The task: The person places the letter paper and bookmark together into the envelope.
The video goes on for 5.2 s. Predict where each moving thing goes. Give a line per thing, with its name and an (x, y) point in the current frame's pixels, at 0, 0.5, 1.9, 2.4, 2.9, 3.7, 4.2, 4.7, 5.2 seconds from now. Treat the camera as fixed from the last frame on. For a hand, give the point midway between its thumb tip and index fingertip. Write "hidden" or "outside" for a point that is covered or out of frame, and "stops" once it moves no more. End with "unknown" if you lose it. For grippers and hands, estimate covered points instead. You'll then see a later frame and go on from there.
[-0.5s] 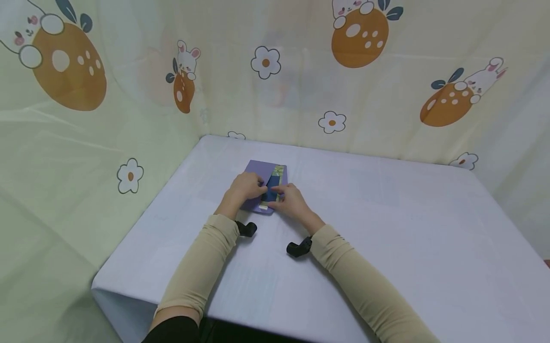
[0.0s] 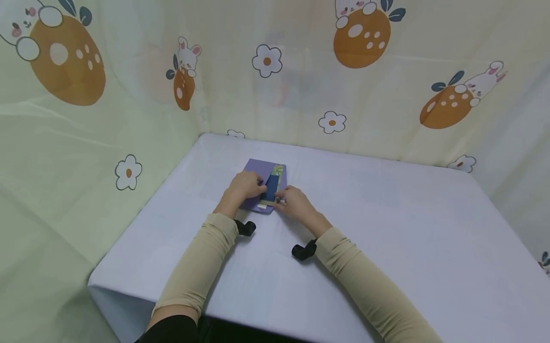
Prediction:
left hand: (273, 183) (273, 184) (274, 184) (275, 185) (275, 185) (275, 182) (278, 164) (295, 156) (297, 163)
right hand: (283, 200) (280, 198) (285, 180) (285, 178) (286, 177) (303, 177) (333, 164) (340, 152) (342, 155)

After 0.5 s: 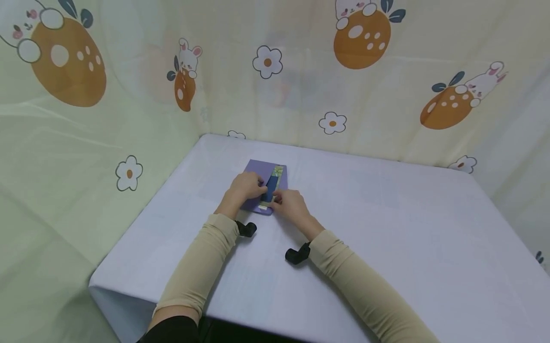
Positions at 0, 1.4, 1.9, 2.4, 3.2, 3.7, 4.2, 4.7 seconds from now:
green letter paper with blue bookmark: (272, 186) (272, 188) (271, 189) (272, 189) (277, 196) stops
left hand: (274, 184) (275, 185) (275, 186) (276, 186) (276, 183) (278, 165) (295, 157) (298, 164)
right hand: (280, 198) (285, 180) (286, 179) (287, 178) (303, 178) (333, 164) (341, 153) (342, 156)

